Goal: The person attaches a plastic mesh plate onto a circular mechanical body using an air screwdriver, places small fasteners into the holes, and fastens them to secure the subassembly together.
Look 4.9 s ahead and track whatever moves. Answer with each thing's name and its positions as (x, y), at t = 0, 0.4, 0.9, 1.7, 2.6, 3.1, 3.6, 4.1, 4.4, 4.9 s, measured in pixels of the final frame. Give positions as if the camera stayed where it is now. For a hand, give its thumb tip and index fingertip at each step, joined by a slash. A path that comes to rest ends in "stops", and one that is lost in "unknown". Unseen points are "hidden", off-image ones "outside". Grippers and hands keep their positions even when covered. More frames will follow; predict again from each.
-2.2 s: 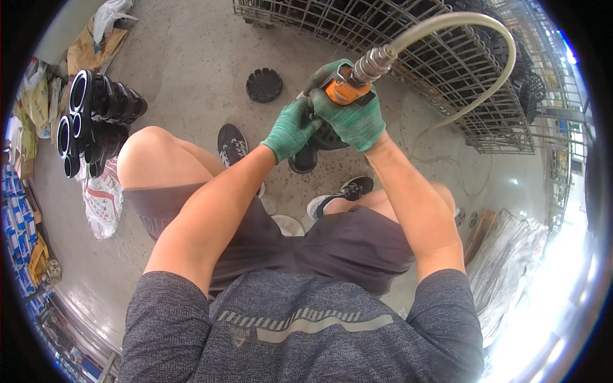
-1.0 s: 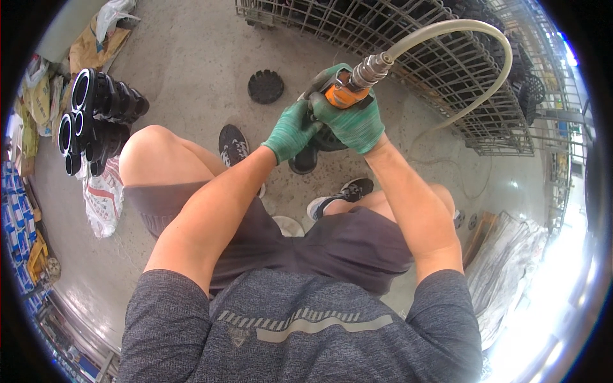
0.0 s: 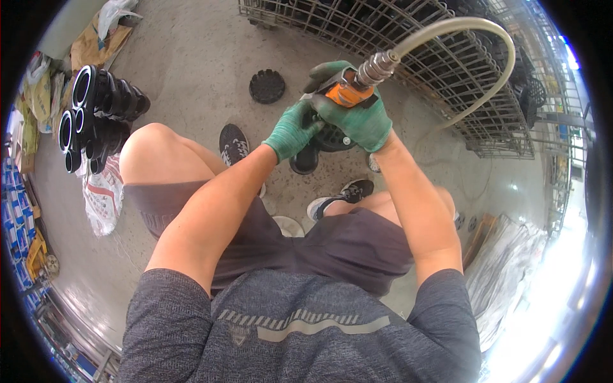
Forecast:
orange air screwdriver with hose: (349, 92) (351, 92) (350, 90) (356, 86) (407, 75) (399, 72) (404, 120) (396, 129) (404, 118) (373, 90)
black pump housing with bolted mesh plate: (325, 137) (324, 138) (324, 138) (329, 132) (331, 126) (332, 125) (329, 124) (330, 125) (330, 123) (330, 131)
right hand: (317, 100)/(319, 77) (321, 102)/(321, 83) (320, 99)/(318, 83) (319, 97)/(320, 78) (376, 68)/(380, 60) (371, 72)/(374, 59) (372, 117)/(377, 102) (365, 131)/(369, 113) (369, 112)/(373, 95) (339, 88)/(343, 74)

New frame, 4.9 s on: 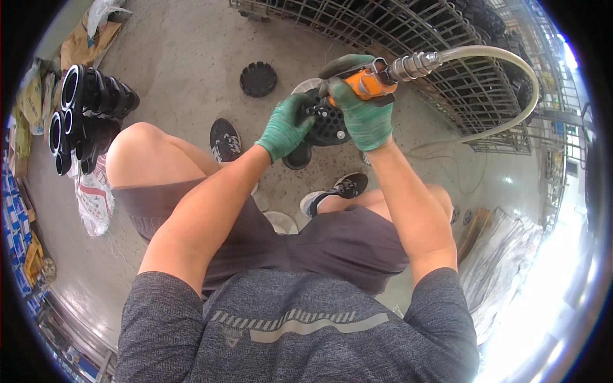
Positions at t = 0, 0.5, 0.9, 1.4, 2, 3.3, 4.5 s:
orange air screwdriver with hose: (368, 84) (345, 85) (348, 82) (347, 81) (344, 78) (405, 93) (427, 117)
left hand: (312, 120)/(312, 100) (312, 118)/(312, 102) (312, 117)/(312, 100) (312, 117)/(312, 101) (311, 118)/(313, 100) (385, 136)/(383, 114) (406, 156)/(402, 152)
right hand: (332, 82)/(336, 67) (311, 91)/(313, 75) (314, 89)/(316, 73) (313, 88)/(317, 71) (308, 89)/(310, 67) (400, 92)/(381, 69) (424, 122)/(416, 111)

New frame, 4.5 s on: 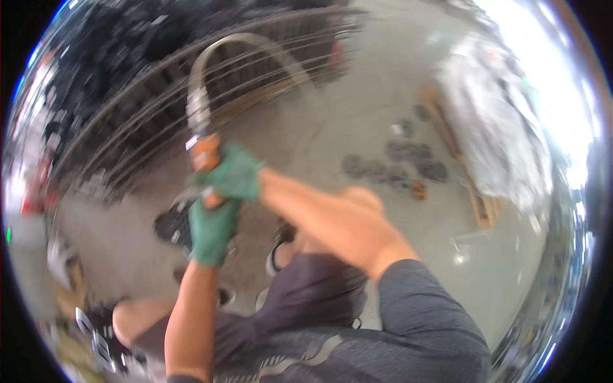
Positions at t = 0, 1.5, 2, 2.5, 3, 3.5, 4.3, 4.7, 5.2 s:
orange air screwdriver with hose: (206, 161) hidden (311, 204) stops
black pump housing with bolted mesh plate: hidden (189, 229) (186, 229) (188, 229) (185, 232) (163, 243) stops
left hand: (236, 195)/(232, 196) (226, 247)/(202, 247) (219, 245)/(200, 245) (222, 242)/(202, 245) (222, 246)/(201, 247) (191, 253)/(178, 251) (195, 242)/(191, 239) (205, 262)/(194, 249) (235, 315)/(222, 287)
right hand: (191, 181)/(195, 171) (330, 197)/(336, 192) (251, 130)/(266, 127) (245, 314)/(237, 306) (287, 269)/(284, 268) (227, 237)/(236, 224) (185, 253)/(188, 246) (179, 251)/(178, 251) (199, 305)/(195, 294)

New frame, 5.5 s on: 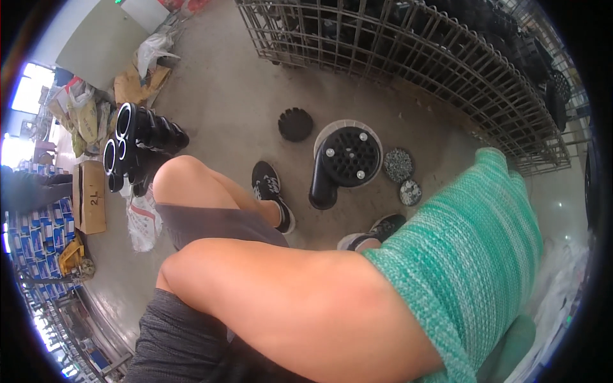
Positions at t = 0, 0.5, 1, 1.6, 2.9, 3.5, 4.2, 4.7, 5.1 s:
black pump housing with bolted mesh plate: (347, 160) (347, 160) (347, 160) (347, 160) (343, 142) (377, 135) (236, 75) (193, 105) (185, 119)
left hand: (419, 313)/(426, 280) (426, 313)/(430, 282) (438, 308)/(437, 282) (320, 172)/(299, 153) (332, 177)/(329, 155) (346, 195)/(335, 156) (224, 77)/(220, 60) (192, 106)/(185, 100) (198, 144)/(191, 136)
right hand: (411, 288)/(407, 271) (404, 293)/(400, 275) (403, 294)/(398, 278) (455, 155)/(448, 145) (390, 163)/(393, 141) (374, 142)/(369, 141) (371, 130)/(361, 120) (406, 162)/(398, 155) (402, 151)/(398, 147)

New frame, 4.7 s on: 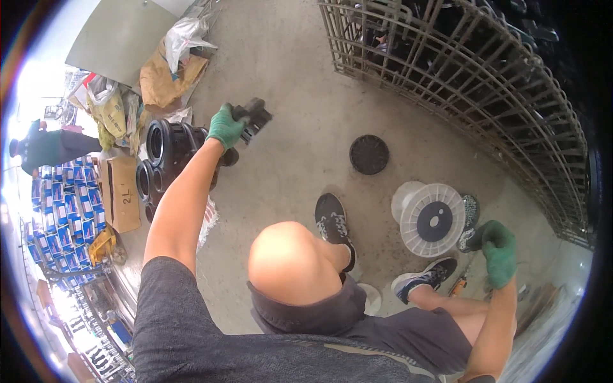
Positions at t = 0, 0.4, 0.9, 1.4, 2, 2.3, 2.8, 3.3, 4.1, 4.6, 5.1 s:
black pump housing with bolted mesh plate: (249, 120) (236, 127) stops
black pump housing: hidden hidden hidden hidden outside outside outside outside (516, 298) (438, 248) (431, 240)
left hand: (247, 119)/(237, 110) (251, 155)/(243, 145) (255, 116)/(250, 110) outside outside outside outside outside (497, 231)/(490, 219) (405, 272)/(401, 222) (411, 258)/(392, 236)
right hand: (484, 248)/(480, 242) (486, 243)/(484, 236) (461, 241)/(454, 234) (443, 248)/(440, 237) (436, 273)/(433, 263) (443, 272)/(440, 261) (441, 270)/(438, 260) (451, 271)/(445, 262) (513, 245)/(494, 218) (439, 235)/(455, 219) (433, 230)/(454, 212)

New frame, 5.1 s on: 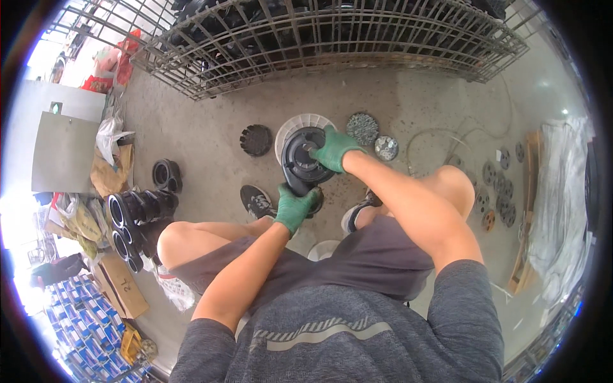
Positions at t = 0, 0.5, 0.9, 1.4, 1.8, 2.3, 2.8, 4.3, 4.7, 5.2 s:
black pump housing: (307, 159) (308, 159) (307, 159) (307, 160) (307, 160) (308, 159) (310, 191) stops
round black plastic mesh plate: (256, 140) (256, 140) (256, 140) (256, 140) (256, 140) (256, 140) (255, 140) (305, 150) stops
left hand: (319, 187)/(298, 183) (321, 182)/(315, 178) (318, 183)/(311, 176) (317, 186)/(305, 175) (318, 186)/(305, 178) (263, 171)/(264, 169) (258, 151)/(257, 148) (300, 179)/(283, 135) (296, 178)/(282, 132) (294, 177)/(281, 129)
right hand: (311, 153)/(330, 131) (315, 145)/(319, 123) (313, 143)/(320, 126) (311, 144)/(315, 125) (311, 144)/(314, 125) (318, 146)/(323, 124) (325, 157)/(324, 133) (325, 158)/(334, 146) (335, 163)/(331, 146) (337, 166)/(329, 146)

